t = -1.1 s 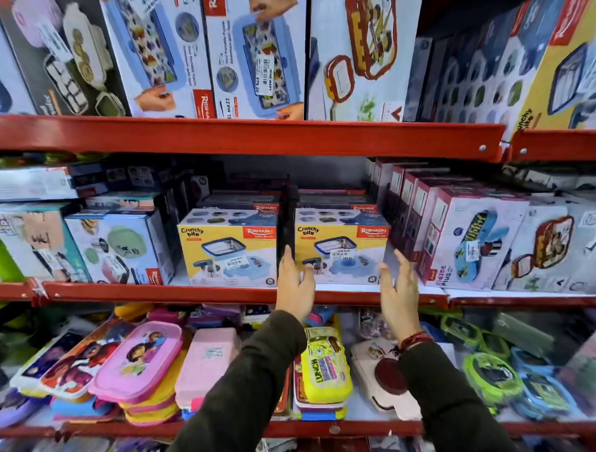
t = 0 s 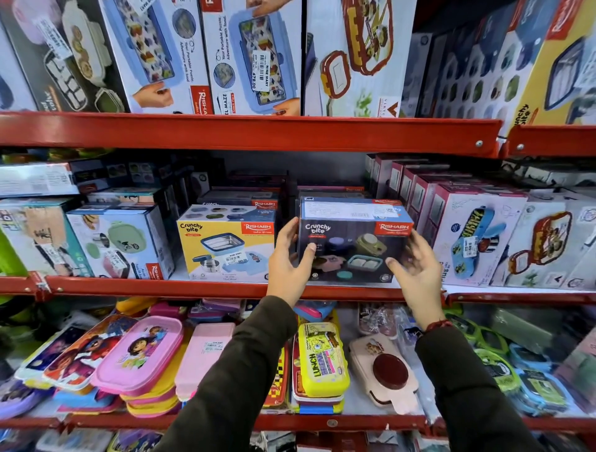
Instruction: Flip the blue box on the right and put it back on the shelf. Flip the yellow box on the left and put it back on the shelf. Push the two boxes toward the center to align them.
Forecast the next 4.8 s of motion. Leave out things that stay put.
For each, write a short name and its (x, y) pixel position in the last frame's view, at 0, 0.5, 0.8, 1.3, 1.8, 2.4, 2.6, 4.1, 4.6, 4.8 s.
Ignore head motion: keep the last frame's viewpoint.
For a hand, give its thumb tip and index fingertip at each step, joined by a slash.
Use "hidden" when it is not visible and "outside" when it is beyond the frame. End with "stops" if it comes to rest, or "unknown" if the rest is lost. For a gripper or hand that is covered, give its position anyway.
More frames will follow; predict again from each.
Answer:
Crunchy Bite lunchbox carton, yellow and dark blue: (354, 242) (344, 249) (343, 248) stops
Crunchy Bite lunchbox carton, yellow and dark blue: (228, 244) (228, 244) (228, 244) (228, 244) (230, 242) (208, 228) (213, 230) (225, 246) stops
left hand: (310, 248)/(295, 220) (303, 257)/(293, 229) (303, 256)/(291, 231) (238, 269)/(223, 245) (193, 259)/(188, 241) (162, 248)/(151, 219) (173, 250)/(157, 219) (145, 233)/(183, 233) (158, 246)/(164, 234) (190, 257)/(194, 237)
right hand: (388, 262)/(406, 229) (377, 265)/(389, 243) (375, 263)/(389, 240) (304, 272)/(302, 251) (261, 259)/(276, 240) (249, 257)/(264, 218) (251, 247)/(268, 223) (266, 245)/(274, 240) (271, 255)/(270, 245) (317, 264)/(306, 255)

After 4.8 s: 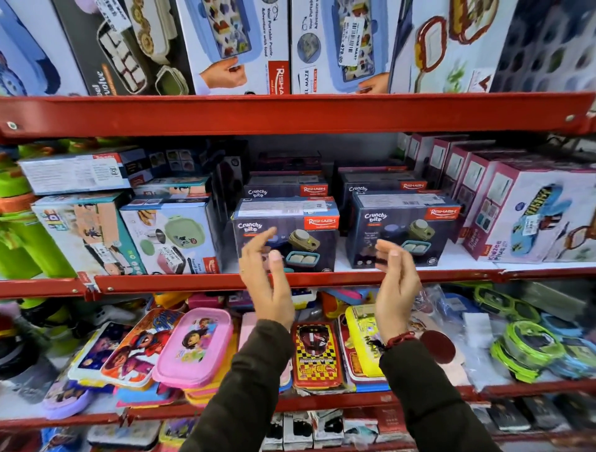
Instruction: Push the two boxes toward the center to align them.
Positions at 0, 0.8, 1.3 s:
Crunchy Bite lunchbox carton, yellow and dark blue: (402, 231) (408, 234) (415, 238)
left hand: (270, 252)/(271, 230) (361, 219)/(351, 224) (372, 227)/(359, 227)
right hand: (397, 252)/(381, 243) (469, 227)/(448, 220) (467, 233)/(454, 225)

